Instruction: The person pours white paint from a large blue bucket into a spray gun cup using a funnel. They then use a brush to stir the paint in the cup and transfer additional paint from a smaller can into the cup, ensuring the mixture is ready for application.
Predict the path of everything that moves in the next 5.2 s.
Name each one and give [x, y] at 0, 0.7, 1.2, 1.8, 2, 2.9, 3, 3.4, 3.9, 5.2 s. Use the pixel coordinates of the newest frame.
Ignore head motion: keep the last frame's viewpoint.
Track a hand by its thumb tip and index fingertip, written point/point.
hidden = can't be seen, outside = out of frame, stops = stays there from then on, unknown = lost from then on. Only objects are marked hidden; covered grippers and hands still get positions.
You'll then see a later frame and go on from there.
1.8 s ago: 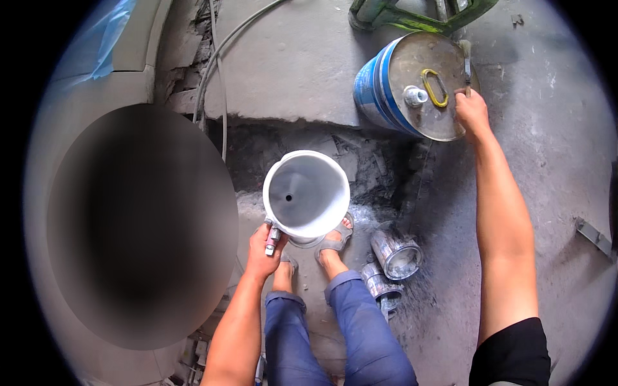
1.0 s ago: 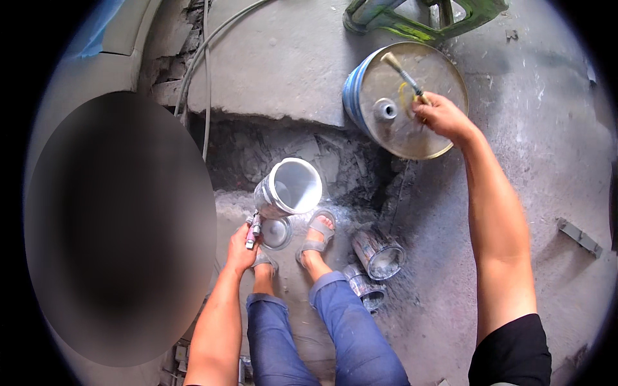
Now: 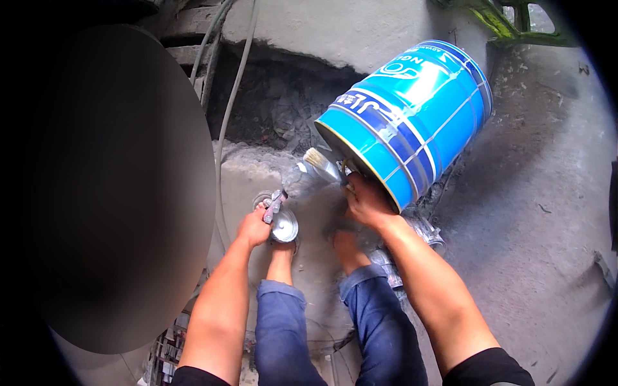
spray gun with white cup: [295, 185] [322, 170] [352, 155] [340, 162] [339, 165] [352, 196] [349, 206] [354, 218] [369, 225] [368, 222]
large blue metal drum: [406, 124] [453, 112] [502, 93] [494, 82] [499, 89] stops
wooden-handled paintbrush: [331, 170] [446, 123] [525, 86] [530, 80] [543, 88] [461, 253] [436, 281] [472, 296] [451, 312] [478, 290]
round gray cup lid: [283, 226] [302, 216] [336, 210] [330, 217] [326, 217] [312, 222] [308, 230] [316, 237] [331, 244] [333, 248]
small red cap: hidden hidden hidden hidden [524, 117] [536, 121] stops
left hand: [270, 225]/[268, 218] [285, 219]/[282, 208] [309, 212]/[306, 196] [299, 212]/[298, 196] [296, 211]/[294, 201] [289, 221]/[297, 210] [289, 226]/[297, 215] [302, 245]/[304, 227] [317, 242]/[318, 236] [314, 248]/[320, 236]
right hand: [344, 189]/[351, 184] [441, 156]/[438, 159] [522, 108]/[522, 118] [521, 95]/[518, 96] [536, 105]/[535, 111] [440, 274]/[441, 266] [445, 299]/[443, 286] [474, 324]/[482, 311] [454, 326]/[458, 320] [494, 299]/[483, 292]

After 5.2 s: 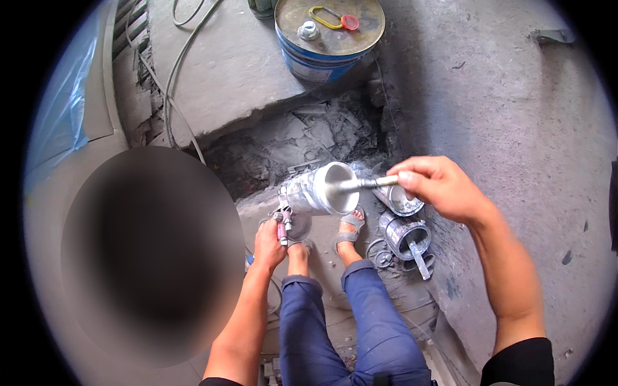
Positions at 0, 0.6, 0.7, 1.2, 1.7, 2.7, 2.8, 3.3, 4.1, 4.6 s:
spray gun with white cup: [311, 194] [327, 192] [328, 191] [333, 200] [322, 194] [323, 173] [323, 172] [316, 162] [319, 172] [332, 177]
wooden-handled paintbrush: [370, 182] [373, 157] [377, 193] [367, 171] [389, 172] [418, 150] [415, 153] [388, 166] [426, 148] [439, 173]
round gray cup lid: [296, 225] [309, 228] [312, 230] [312, 239] [303, 224] [309, 220] [310, 219] [314, 219] [324, 242] [316, 228]
left hand: [282, 231]/[282, 221] [297, 231]/[290, 225] [299, 230]/[292, 226] [298, 236]/[292, 231] [287, 227]/[285, 219] [296, 220]/[290, 217] [296, 219]/[291, 217] [300, 218]/[299, 215] [304, 231]/[300, 232] [302, 226]/[296, 225]
right hand: [400, 179]/[391, 182] [399, 152]/[396, 148] [400, 180]/[398, 175] [396, 178]/[393, 172] [421, 189]/[414, 177] [431, 159]/[432, 160] [427, 161]/[429, 162] [399, 174]/[406, 172] [444, 150]/[441, 153] [455, 170]/[453, 167]

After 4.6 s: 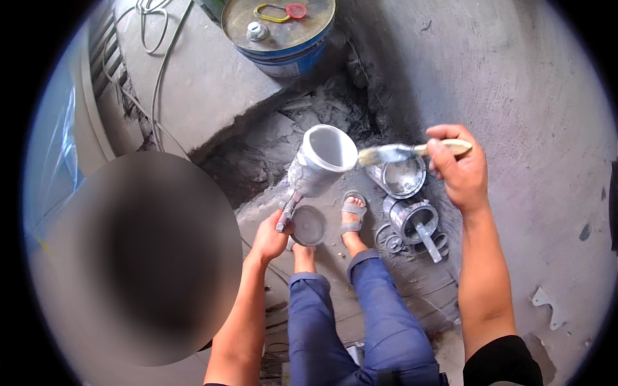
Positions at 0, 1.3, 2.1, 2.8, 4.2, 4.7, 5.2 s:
spray gun with white cup: [315, 171] [349, 197] [339, 213] [329, 216] [298, 184] [309, 175] [308, 160]
wooden-handled paintbrush: [413, 151] [366, 150] [392, 166] [397, 160] [398, 137] [416, 158] [369, 187]
round gray cup lid: [307, 225] hidden hidden hidden [310, 251] [305, 227] [303, 219]
left hand: [292, 225]/[287, 224] [306, 233]/[303, 226] [298, 233]/[295, 228] [289, 232]/[288, 226] [290, 242]/[287, 243] [291, 227]/[287, 228] [291, 215]/[285, 214]
right hand: [430, 144]/[429, 140] [360, 146]/[382, 140] [376, 149]/[402, 151] [392, 136]/[408, 142] [428, 130]/[424, 140] [435, 164]/[436, 162] [370, 206]/[376, 197]

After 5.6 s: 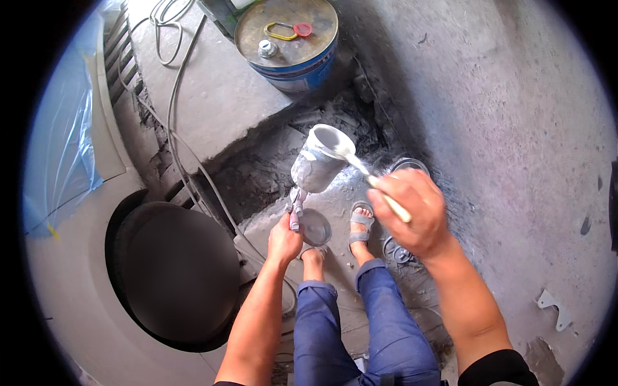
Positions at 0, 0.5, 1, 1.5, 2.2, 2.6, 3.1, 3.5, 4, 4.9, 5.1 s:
spray gun with white cup: [315, 169] [325, 176] [315, 189] [335, 196] [343, 218] [334, 223] [310, 206] [303, 188] [288, 200] [291, 156] [299, 156]
wooden-handled paintbrush: [372, 179] [375, 173] [399, 162] [431, 142] [403, 160] [399, 167] [406, 195] [381, 195] [404, 197] [392, 229] [390, 232]
round gray cup lid: [313, 228] [327, 240] [321, 260] [323, 250] [319, 242] [315, 240] [310, 238] [317, 248] [326, 239] [364, 222] [364, 225]
left hand: [298, 221]/[296, 222] [309, 235]/[307, 234] [303, 248]/[301, 247] [305, 246]/[299, 245] [304, 243]/[305, 236] [296, 243]/[298, 237] [293, 237]/[291, 234] [298, 245]/[293, 245] [302, 242]/[293, 247] [298, 204]/[294, 196] [304, 200]/[298, 197]
right hand: [372, 196]/[378, 183] [391, 183]/[394, 173] [415, 159]/[414, 154] [443, 137]/[440, 137] [410, 137]/[414, 142] [411, 136]/[413, 144] [426, 169]/[427, 175] [416, 182]/[411, 181] [402, 201]/[396, 196] [378, 233]/[383, 230] [377, 236]/[382, 232]

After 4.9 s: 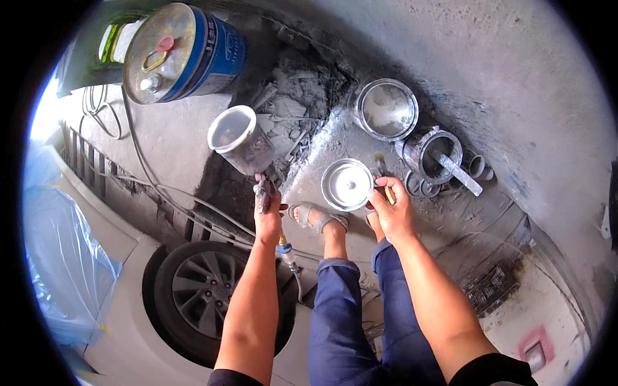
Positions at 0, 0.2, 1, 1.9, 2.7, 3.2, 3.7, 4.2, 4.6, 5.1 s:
spray gun with white cup: [247, 151] [256, 146] [275, 191] [282, 197] [235, 156] [224, 142] [212, 142] [233, 127] [237, 124] [229, 123]
wooden-handled paintbrush: [385, 179] [387, 180] [378, 145] [374, 132] [369, 137] [357, 151] [392, 138] [349, 183] [332, 192] [357, 185]
round gray cup lid: [348, 184] [353, 186] [339, 157] [329, 142] [323, 151] [313, 168] [305, 166] [314, 157] [320, 160] [324, 164]
left hand: [278, 194]/[273, 187] [283, 186]/[278, 185] [283, 225]/[278, 225] [275, 254]/[274, 248] [292, 209]/[294, 209] [289, 192]/[288, 193] [284, 188]/[282, 191] [295, 182]/[292, 184] stops
right hand: [369, 191]/[375, 183] [373, 192]/[379, 185] [365, 166]/[369, 156] [357, 149]/[361, 136] [353, 157]/[356, 147] [342, 173]/[345, 162] [424, 143]/[396, 134] [344, 180]/[345, 181] [332, 192]/[332, 181] [354, 183]/[361, 178]

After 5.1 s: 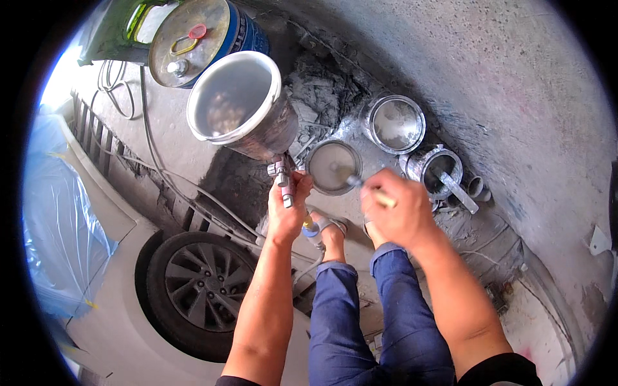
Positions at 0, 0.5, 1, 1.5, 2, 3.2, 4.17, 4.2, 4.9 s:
spray gun with white cup: [250, 118] [259, 112] [256, 116] [260, 112] [257, 114] [248, 121] [237, 132] [243, 129] [231, 130]
wooden-handled paintbrush: [365, 187] [370, 162] [381, 179] [375, 180] [373, 175] [375, 178] [364, 182] [361, 175] [363, 165]
round gray cup lid: [334, 167] [339, 169] [336, 173] [339, 173] [337, 172] [333, 177] [324, 175] stops
left hand: [310, 180]/[306, 182] [311, 178]/[309, 180] [312, 181]/[307, 183] [312, 180]/[308, 182] [311, 180]/[308, 183] [308, 184]/[304, 186] [299, 186]/[295, 188] stops
right hand: [362, 185]/[369, 181] [365, 167]/[371, 168] [378, 175]/[384, 175] [379, 171]/[382, 174] [371, 175]/[376, 179] [373, 178]/[378, 174] [361, 184]/[366, 179] [358, 181]/[363, 174] [353, 166]/[352, 166]

